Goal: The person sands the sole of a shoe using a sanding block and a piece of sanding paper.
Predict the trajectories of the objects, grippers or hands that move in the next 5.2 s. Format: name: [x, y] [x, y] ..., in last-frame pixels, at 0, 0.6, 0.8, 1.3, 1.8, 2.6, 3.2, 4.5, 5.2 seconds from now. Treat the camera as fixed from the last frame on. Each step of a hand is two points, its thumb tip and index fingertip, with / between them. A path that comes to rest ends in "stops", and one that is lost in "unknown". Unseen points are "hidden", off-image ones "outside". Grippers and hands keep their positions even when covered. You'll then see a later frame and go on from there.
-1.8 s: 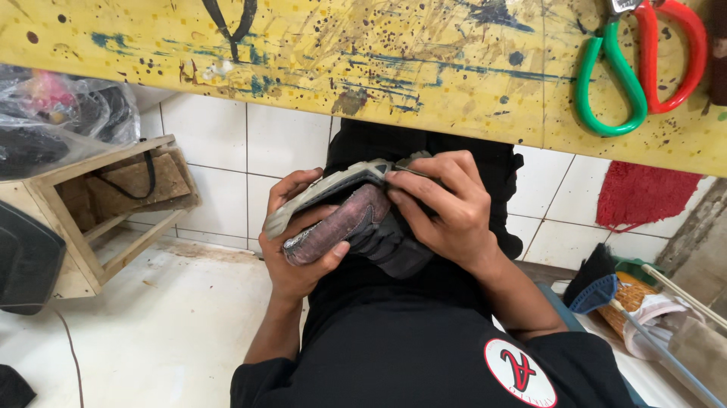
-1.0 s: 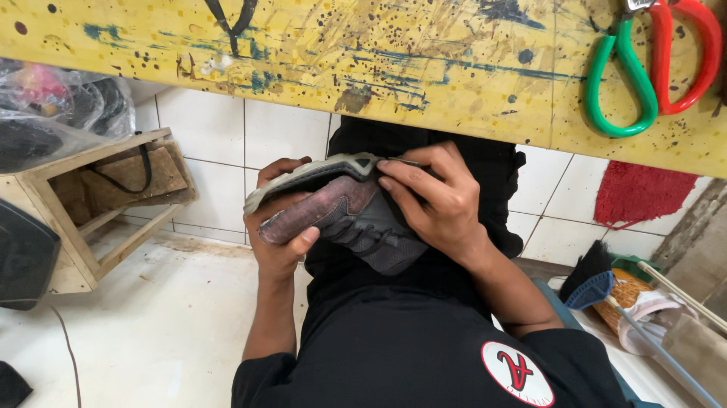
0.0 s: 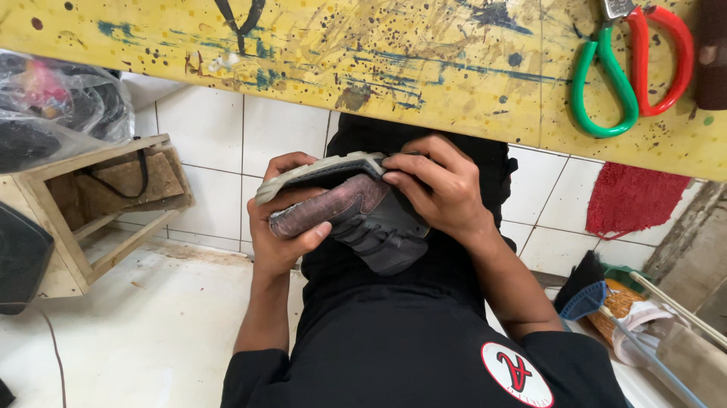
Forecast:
gray hiking shoe with brown toe: [366, 204] [368, 204] [368, 203] [367, 205] [364, 201] [369, 214] [381, 197] [396, 189] [397, 179]
small folded gray sandpaper piece: [386, 160] [402, 164] [398, 168] [407, 165] [414, 166] [398, 216] [409, 195] [381, 233] [398, 192]
left hand: [333, 226]/[327, 195] [347, 226]/[339, 196] [342, 224]/[334, 195] [323, 226]/[318, 196] [326, 226]/[303, 194] [335, 238]/[355, 191] [367, 264]/[370, 181] [380, 269]/[379, 198] [387, 233]/[377, 183]
right hand: [388, 168]/[386, 163] [392, 171]/[398, 174] [399, 164]/[402, 169] [417, 161]/[425, 166] [407, 174]/[436, 146] [400, 223]/[395, 206] [417, 199]/[408, 191] [395, 239]/[387, 233] [411, 198]/[400, 192]

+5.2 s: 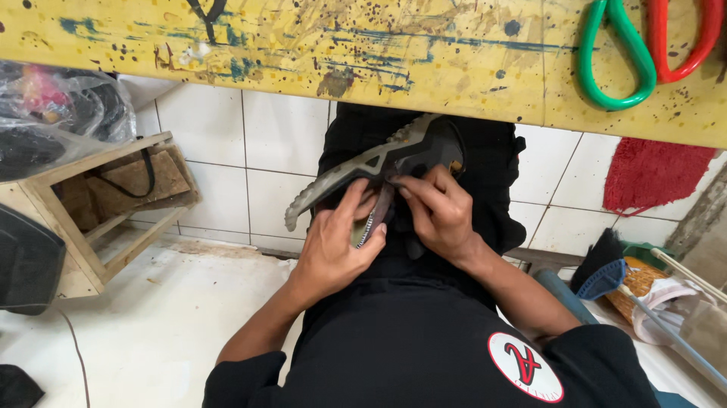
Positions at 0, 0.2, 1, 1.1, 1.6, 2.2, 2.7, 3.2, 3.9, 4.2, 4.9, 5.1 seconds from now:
gray hiking shoe with brown toe: [392, 167] [391, 168] [391, 168] [390, 167] [397, 161] [401, 154] [399, 155] [377, 218] [436, 72] [440, 64] [445, 69] [449, 67]
small folded gray sandpaper piece: [393, 181] [379, 206] [376, 210] [387, 203] [389, 183] [394, 171] [384, 198] [357, 266] [397, 177] [384, 162] [392, 167] [386, 134]
left hand: [384, 225]/[371, 172] [378, 233]/[373, 181] [379, 228]/[372, 185] [385, 219]/[370, 185] [387, 206]/[388, 190] [396, 197]/[399, 183] [388, 203]/[389, 187] [350, 288]/[355, 264] [401, 181]/[383, 119] [399, 175]/[381, 125] [402, 176]/[382, 127] [399, 178]/[377, 133]
right hand: [408, 186]/[396, 181] [395, 207]/[387, 206] [388, 218]/[381, 214] [396, 208]/[388, 201] [400, 193]/[392, 184] [407, 176]/[399, 168] [399, 202]/[392, 199] [377, 266]/[364, 251] [411, 182]/[410, 168] [396, 168]/[391, 154] [411, 166]/[401, 161] [403, 141]/[397, 130]

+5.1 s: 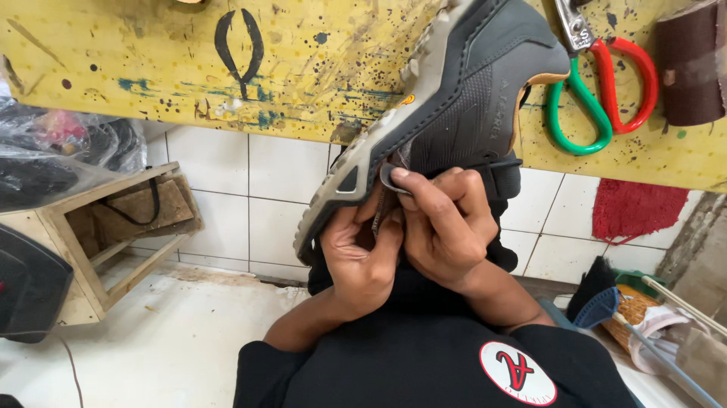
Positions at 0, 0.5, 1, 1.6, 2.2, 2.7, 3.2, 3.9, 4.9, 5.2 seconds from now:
small folded gray sandpaper piece: [391, 179] [404, 196] [400, 173] [399, 168] [442, 207] [422, 208] [400, 176] [400, 187] [410, 206] [450, 213]
left hand: [400, 213]/[381, 175] [406, 211]/[389, 176] [407, 214]/[391, 182] [409, 211]/[396, 179] [421, 216]/[397, 170] [411, 215]/[395, 174] [398, 213]/[394, 179] [386, 205]/[397, 180] [395, 205]/[409, 197] [407, 212]/[401, 175]
right hand: [405, 185]/[399, 176] [416, 195]/[411, 191] [414, 174]/[406, 166] [414, 167]/[407, 159] [461, 216]/[445, 196] [421, 210]/[424, 197] [406, 181]/[404, 170] [409, 191]/[407, 180] [416, 209]/[415, 197] [460, 225]/[452, 205]

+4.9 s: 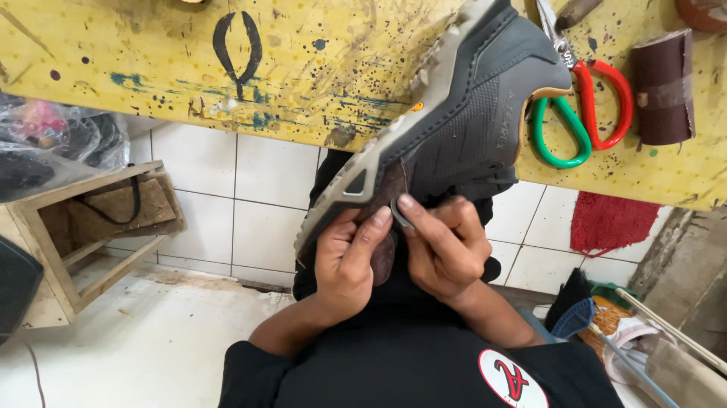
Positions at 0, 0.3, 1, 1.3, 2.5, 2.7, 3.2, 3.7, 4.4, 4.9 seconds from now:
gray hiking shoe with brown toe: [445, 129] [445, 131] [446, 129] [445, 126] [442, 120] [433, 121] [428, 114] [434, 115] stops
small folded gray sandpaper piece: [400, 212] [438, 220] [397, 202] [392, 203] [379, 203] [416, 210] [389, 184] [351, 225] [343, 234] [349, 227]
left hand: [385, 210]/[399, 203] [397, 217]/[392, 181] [399, 219]/[401, 195] [393, 216]/[397, 193] [396, 224]/[390, 185] [390, 254]/[376, 164] [380, 231]/[378, 178] [374, 229]/[366, 177] [370, 228]/[370, 179] [372, 231]/[377, 188]
right hand: [406, 215]/[405, 203] [447, 231]/[440, 212] [409, 206]/[407, 194] [408, 205]/[402, 196] [402, 205]/[386, 195] [438, 218]/[422, 202] [406, 187]/[403, 171] [384, 224]/[362, 213] [376, 234]/[348, 226] [383, 224]/[352, 219]

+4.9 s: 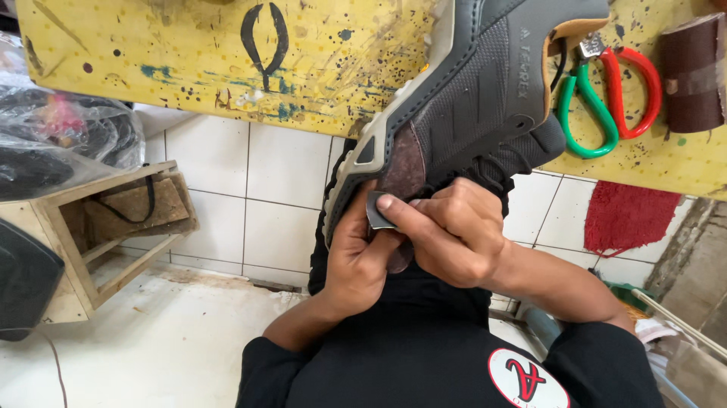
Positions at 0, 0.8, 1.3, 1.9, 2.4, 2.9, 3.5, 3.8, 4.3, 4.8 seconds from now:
gray hiking shoe with brown toe: [463, 102] [451, 96] [446, 90] [432, 98] [426, 89] [410, 106] [402, 108] [399, 108] [418, 101] [439, 103]
small folded gray sandpaper piece: [378, 212] [380, 182] [390, 165] [437, 120] [339, 226] [425, 302] [431, 270] [423, 263] [432, 253] [461, 234]
left hand: [396, 220]/[401, 177] [397, 219]/[390, 168] [394, 210]/[393, 163] [397, 214]/[381, 159] [279, 211]/[362, 144] [265, 199]/[332, 146] [260, 194]/[336, 137] [262, 188]/[329, 138] [292, 202]/[348, 140] [383, 240]/[369, 156]
right hand: [413, 209]/[381, 205] [411, 179]/[391, 168] [416, 159]/[399, 151] [468, 129]/[452, 111] [367, 226]/[374, 219] [441, 299]/[434, 289] [454, 276]/[439, 261] [445, 265]/[432, 253] [454, 255]/[442, 236] [464, 243]/[466, 219]

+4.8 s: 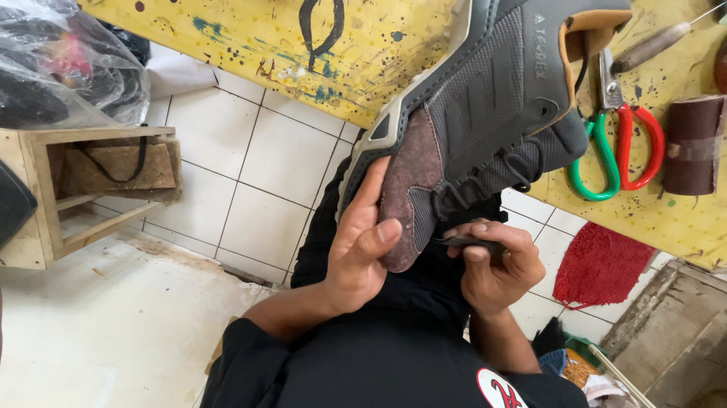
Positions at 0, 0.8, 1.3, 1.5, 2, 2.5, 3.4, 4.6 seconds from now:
gray hiking shoe with brown toe: [477, 113] [489, 118] [496, 117] [497, 117] [486, 128] [490, 131] stops
small folded gray sandpaper piece: [468, 243] [477, 224] [473, 202] [457, 211] [477, 202] [466, 233] [479, 177] [433, 247]
left hand: [399, 231]/[396, 152] [439, 233]/[424, 172] [412, 212]/[417, 178] [428, 212]/[437, 170] [453, 206]/[444, 169] [455, 234]/[454, 203] [453, 243]/[453, 205] [436, 249]/[446, 209]
right hand: [472, 251]/[474, 230] [485, 244]/[487, 234] [489, 227]/[467, 191] [452, 231]/[457, 188] [495, 194]/[470, 191] [472, 218]/[454, 215] [447, 222]/[444, 225] [443, 255]/[433, 259]

